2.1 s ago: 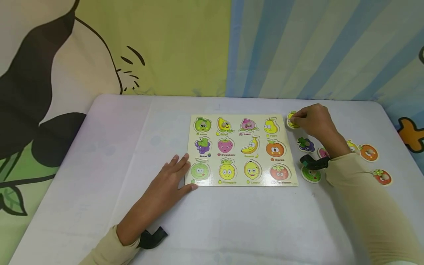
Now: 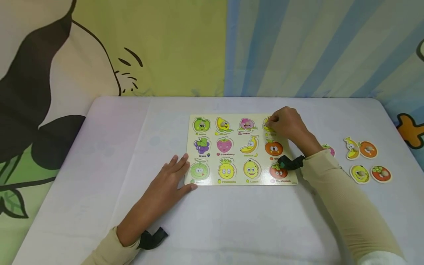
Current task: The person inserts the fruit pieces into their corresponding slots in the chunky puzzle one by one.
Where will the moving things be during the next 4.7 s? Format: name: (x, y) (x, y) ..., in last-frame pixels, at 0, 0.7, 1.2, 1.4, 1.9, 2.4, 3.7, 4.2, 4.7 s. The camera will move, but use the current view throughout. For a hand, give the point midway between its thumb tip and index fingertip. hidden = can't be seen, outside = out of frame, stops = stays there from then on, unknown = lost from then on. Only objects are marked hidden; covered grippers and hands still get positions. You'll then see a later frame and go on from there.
purple grape puzzle piece: (305, 143) (305, 143) (305, 143) (305, 143) (305, 142) (304, 142) (289, 135) (263, 134) (223, 139)
right hand: (267, 124) (279, 122) (295, 126) (301, 130) (305, 138) (303, 143) (289, 136) (261, 133) (220, 137)

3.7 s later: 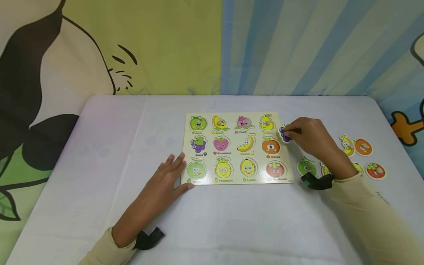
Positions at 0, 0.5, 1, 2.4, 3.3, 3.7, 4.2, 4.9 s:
purple grape puzzle piece: (286, 134) (260, 132) (220, 138) (196, 145) stops
right hand: (286, 134) (257, 132) (217, 136) (192, 142) (192, 141) (207, 133) (235, 128) (272, 127)

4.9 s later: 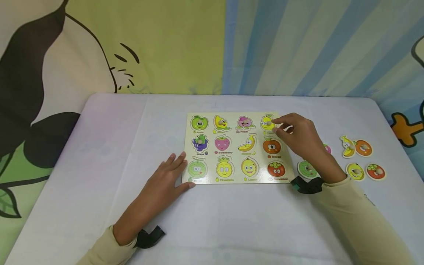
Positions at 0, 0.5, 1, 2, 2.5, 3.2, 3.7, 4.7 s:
pink strawberry puzzle piece: (327, 149) (327, 149) (327, 149) (322, 151) (317, 146) (276, 138) (264, 137) (225, 141)
right hand: (274, 127) (299, 133) (319, 143) (321, 151) (317, 145) (275, 137) (261, 137) (224, 138)

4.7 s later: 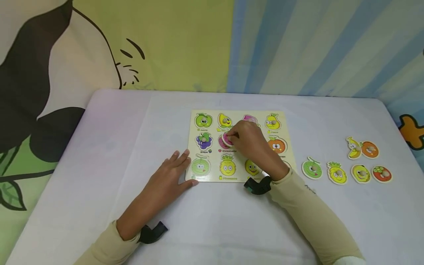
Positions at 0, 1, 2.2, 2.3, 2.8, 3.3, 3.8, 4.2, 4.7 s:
right hand: (228, 137) (222, 140) (223, 139) (222, 139) (225, 137) (240, 126) (260, 125) (282, 127) (317, 126)

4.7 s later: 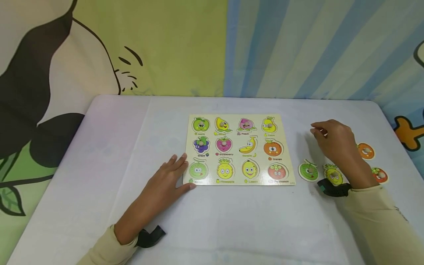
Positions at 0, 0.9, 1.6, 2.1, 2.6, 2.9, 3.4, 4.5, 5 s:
yellow banana puzzle piece: (349, 149) (349, 149) (348, 149) (348, 149) (340, 146) (333, 144) (311, 142) (267, 143) (253, 144)
right hand: (312, 128) (352, 145) (350, 152) (351, 153) (342, 149) (333, 147) (311, 144) (268, 144) (255, 144)

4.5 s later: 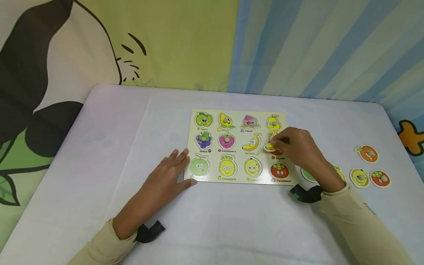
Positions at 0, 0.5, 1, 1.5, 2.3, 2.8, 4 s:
yellow banana puzzle piece: (272, 142) (258, 142) (252, 144) stops
right hand: (272, 142) (258, 142) (251, 144) (250, 145) (250, 145) (249, 146) (288, 132)

